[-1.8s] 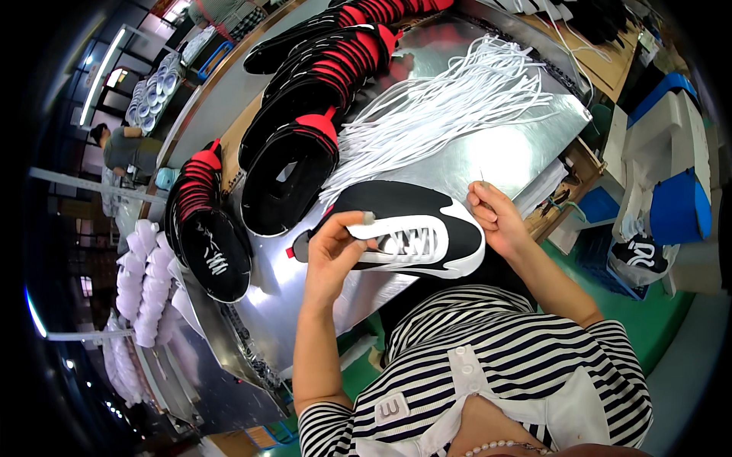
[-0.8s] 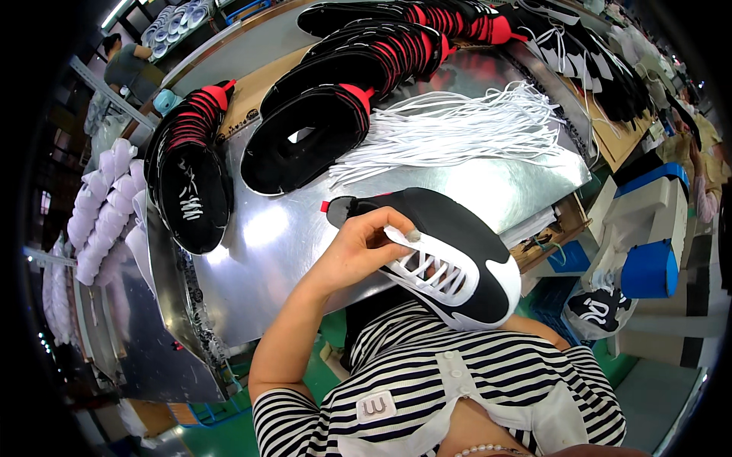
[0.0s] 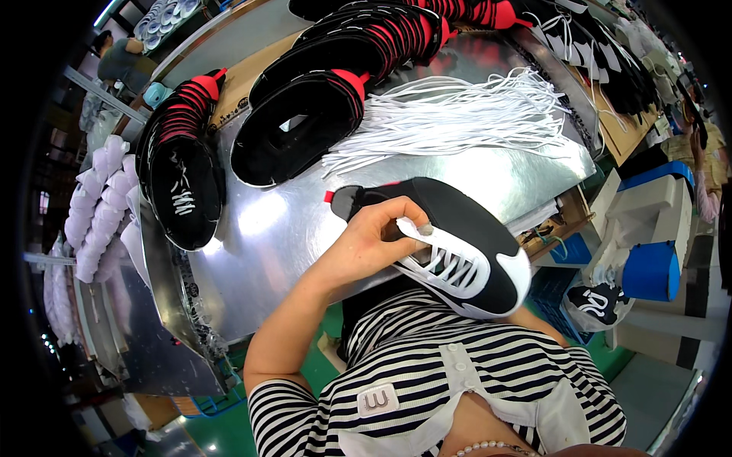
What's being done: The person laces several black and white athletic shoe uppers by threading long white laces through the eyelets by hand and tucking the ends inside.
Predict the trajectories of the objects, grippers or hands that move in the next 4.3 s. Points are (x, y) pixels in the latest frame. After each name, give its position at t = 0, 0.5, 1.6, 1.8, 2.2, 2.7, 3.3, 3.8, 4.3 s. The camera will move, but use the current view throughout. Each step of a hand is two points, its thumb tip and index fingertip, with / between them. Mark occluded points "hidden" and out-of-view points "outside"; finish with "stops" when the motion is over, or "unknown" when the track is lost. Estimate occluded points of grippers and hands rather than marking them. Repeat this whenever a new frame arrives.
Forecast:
black and white shoe upper: (440, 246) (429, 232) (387, 242) (321, 231) (187, 198) (201, 198) (188, 198) (192, 128) (197, 126)
stack of laced black and red shoe uppers: (180, 154) (180, 154) (180, 154) (180, 154) (180, 154) (182, 149) (184, 147) (220, 81) (225, 73)
small metal lacing hook tool: hidden hidden (440, 261) (427, 244) (402, 193) (219, 55) (209, 72) hidden hidden
left hand: (423, 249)/(424, 231) (386, 203)/(384, 176) (380, 274)/(393, 246) (325, 263)/(321, 229) (222, 183)/(195, 171) (188, 129)/(191, 144) (198, 130)/(194, 128) (238, 80)/(238, 75) (252, 138)/(247, 128)
right hand: (490, 244)/(449, 244) (477, 219)/(451, 205) (430, 284)/(429, 276) (406, 260)/(406, 254) (395, 203)/(392, 205) (216, 88)/(227, 64) (212, 91)/(216, 74) (288, 40)/(297, 26) (378, 54)/(389, 48)

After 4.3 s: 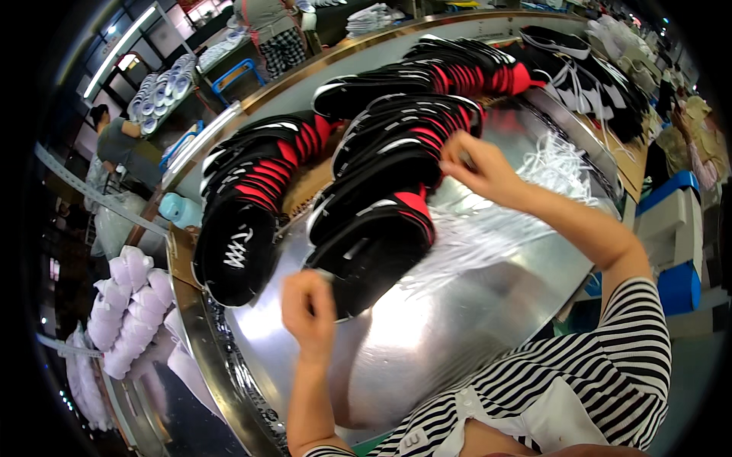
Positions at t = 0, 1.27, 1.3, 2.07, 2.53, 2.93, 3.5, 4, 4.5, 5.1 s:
black and white shoe upper: (368, 257) (431, 345) (434, 342) (444, 341) (449, 344) (443, 351) (449, 352) (454, 351) (450, 351) (449, 323)
long white shoelace: hidden (445, 222) (445, 222) (474, 329) (488, 333) (487, 342) (483, 346) (491, 355) (481, 349) (487, 340)
small metal lacing hook tool: hidden (442, 218) (452, 217) (487, 335) (498, 317) (498, 327) (497, 341) (501, 337) (506, 303) (511, 266)
left hand: (322, 279)/(313, 268) (359, 364)/(372, 339) (360, 363)/(372, 338) (422, 357)/(410, 351) (443, 312)/(460, 319) (443, 334)/(453, 325) (464, 340)/(469, 333) (470, 342)/(472, 331) (470, 347)/(470, 334) (459, 347)/(455, 332)
right hand: (440, 169)/(450, 161) (444, 226)/(442, 220) (458, 222)/(454, 215) (476, 344)/(473, 341) (481, 324)/(478, 324) (483, 335)/(479, 339) (488, 352)/(487, 337) (495, 343)/(490, 336) (496, 338)/(497, 326) (492, 281)/(492, 263)

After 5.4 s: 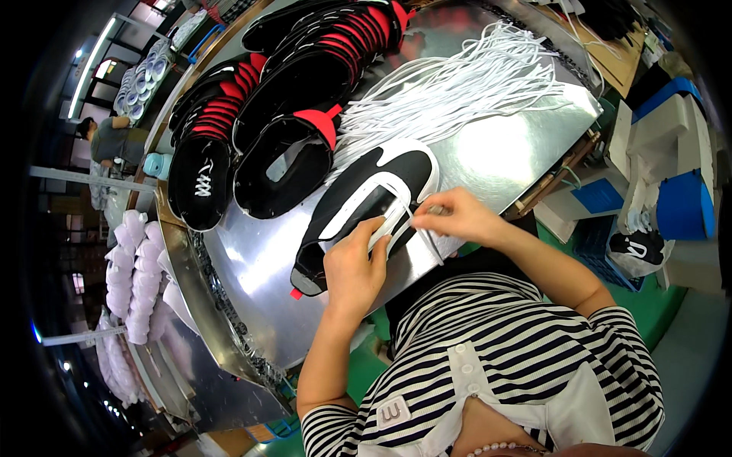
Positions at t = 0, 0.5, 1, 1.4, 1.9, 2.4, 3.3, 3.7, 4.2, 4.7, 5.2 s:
black and white shoe upper: (368, 211) (324, 167) (376, 209) (381, 207) (393, 204) (402, 205) (383, 189) (376, 205) (387, 209) (394, 215) (421, 196)
long white shoelace: (416, 223) (427, 202) (423, 197) (411, 179) (418, 200) (413, 181) (431, 228) (427, 236) (427, 231) (427, 234) (300, 233)
small metal lacing hook tool: (437, 210) (534, 267) (437, 170) (423, 148) (437, 209) (450, 188) (473, 149) (468, 168) (471, 173) (471, 184) (495, 151)
left hand: (386, 236)/(378, 222) (325, 212)/(319, 195) (390, 229)/(386, 214) (410, 207)/(397, 210) (404, 198)/(389, 209) (412, 219)/(416, 206) (393, 221)/(389, 198) (407, 219)/(410, 226) (389, 210)/(390, 206) (391, 208)/(391, 207) (186, 296)/(185, 296)
right hand: (416, 219)/(424, 220) (523, 275)/(525, 273) (416, 182)/(411, 179) (404, 152)/(402, 150) (433, 214)/(436, 209) (434, 218)/(435, 206) (443, 180)/(463, 159) (437, 194)/(462, 174) (443, 191)/(463, 183) (444, 197)/(464, 192) (466, 166)/(485, 162)

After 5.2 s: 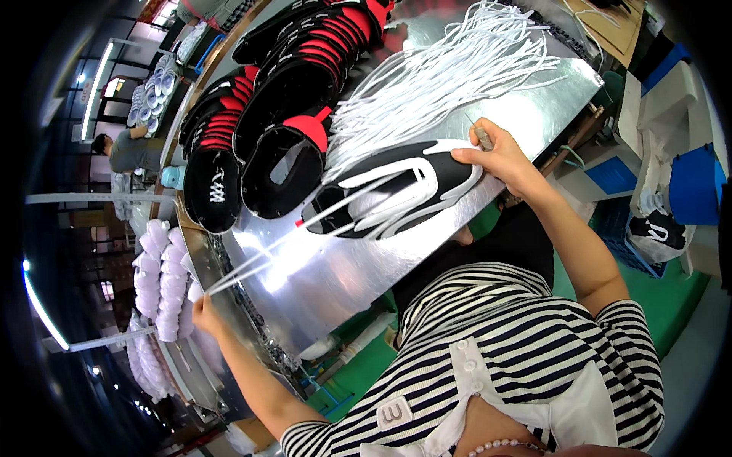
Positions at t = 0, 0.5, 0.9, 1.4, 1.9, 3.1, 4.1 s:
black and white shoe upper: (395, 189) (386, 185) (385, 185) (390, 193) (395, 190) (390, 206) (395, 205)
long white shoelace: (315, 226) (398, 179) (406, 184) (415, 207) (419, 203) (419, 214) (377, 201)
small metal lacing hook tool: (482, 136) (490, 127) (427, 152) (418, 165) (423, 174) hidden hidden
left hand: (210, 289)/(209, 289) (364, 204)/(360, 199) (371, 189)/(368, 182) (396, 176)/(401, 186) (394, 181)/(391, 177) (395, 196)/(400, 206) (315, 255)/(303, 242)
right hand: (452, 154)/(473, 149) (464, 133)/(469, 131) (407, 166)/(406, 163) (410, 181)/(413, 154) (420, 178)/(425, 170) (413, 180)/(413, 163) (400, 155)/(403, 151)

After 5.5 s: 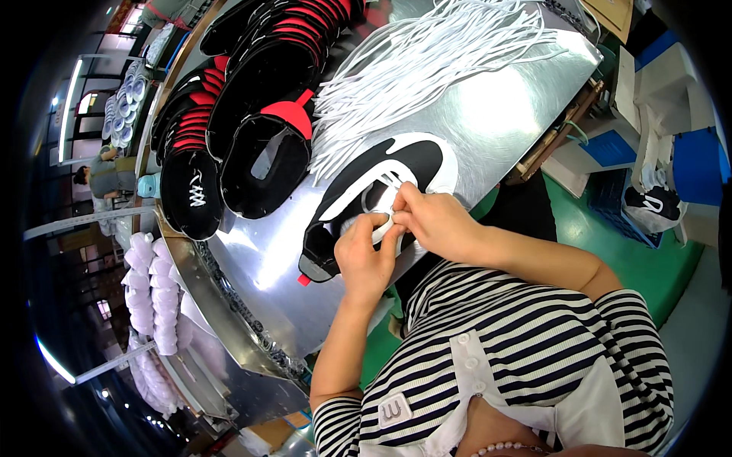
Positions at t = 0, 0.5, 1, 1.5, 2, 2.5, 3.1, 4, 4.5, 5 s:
black and white shoe upper: (375, 200) (371, 208) (390, 211) (382, 219) (396, 209) (393, 208) (389, 194) (382, 162) (374, 192) (379, 190)
long white shoelace: (390, 194) (382, 228) (396, 205) (409, 218) (414, 235) (413, 206) (404, 182) (405, 189) (402, 171) (406, 160)
small metal lacing hook tool: hidden hidden (397, 119) (394, 186) (412, 177) (430, 170) (451, 187) (454, 243) (424, 139) (437, 139)
left hand: (403, 227)/(384, 227) (401, 240)/(386, 246) (412, 246)/(393, 241) (393, 213)/(368, 202) (395, 224)/(375, 206) (372, 214)/(358, 194) (408, 213)/(396, 195) (395, 205)/(382, 189) (399, 203)/(388, 189) (405, 196)/(389, 196)
right hand: (399, 220)/(407, 208) (397, 220)/(389, 211) (376, 160)/(362, 144) (397, 198)/(394, 185) (398, 215)/(394, 189) (424, 180)/(426, 167) (449, 201)/(450, 190) (437, 251)/(437, 245) (401, 150)/(398, 143) (424, 150)/(427, 130)

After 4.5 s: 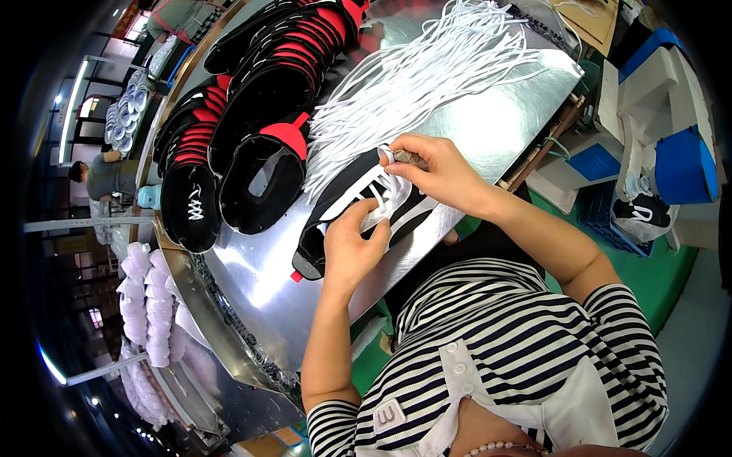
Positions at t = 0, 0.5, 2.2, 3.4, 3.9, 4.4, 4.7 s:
black and white shoe upper: (364, 209) (369, 207) (364, 208) (387, 221) stops
long white shoelace: (389, 189) (393, 178) (375, 218) (418, 213) (404, 230) (407, 231) (408, 235)
small metal lacing hook tool: (409, 159) (422, 158) hidden (450, 151) (401, 193) (415, 205) hidden
left hand: (387, 219)/(377, 206) (393, 212)/(378, 213) (392, 232)/(386, 230) (407, 245)/(399, 225) (386, 215)/(360, 205) (392, 222)/(366, 207) (398, 225)/(379, 206)
right hand: (389, 169)/(386, 163) (409, 169)/(412, 150) (403, 219)/(390, 203) (432, 160)/(427, 150) (391, 209)/(384, 200) (411, 210)/(412, 194) (403, 216)/(400, 193)

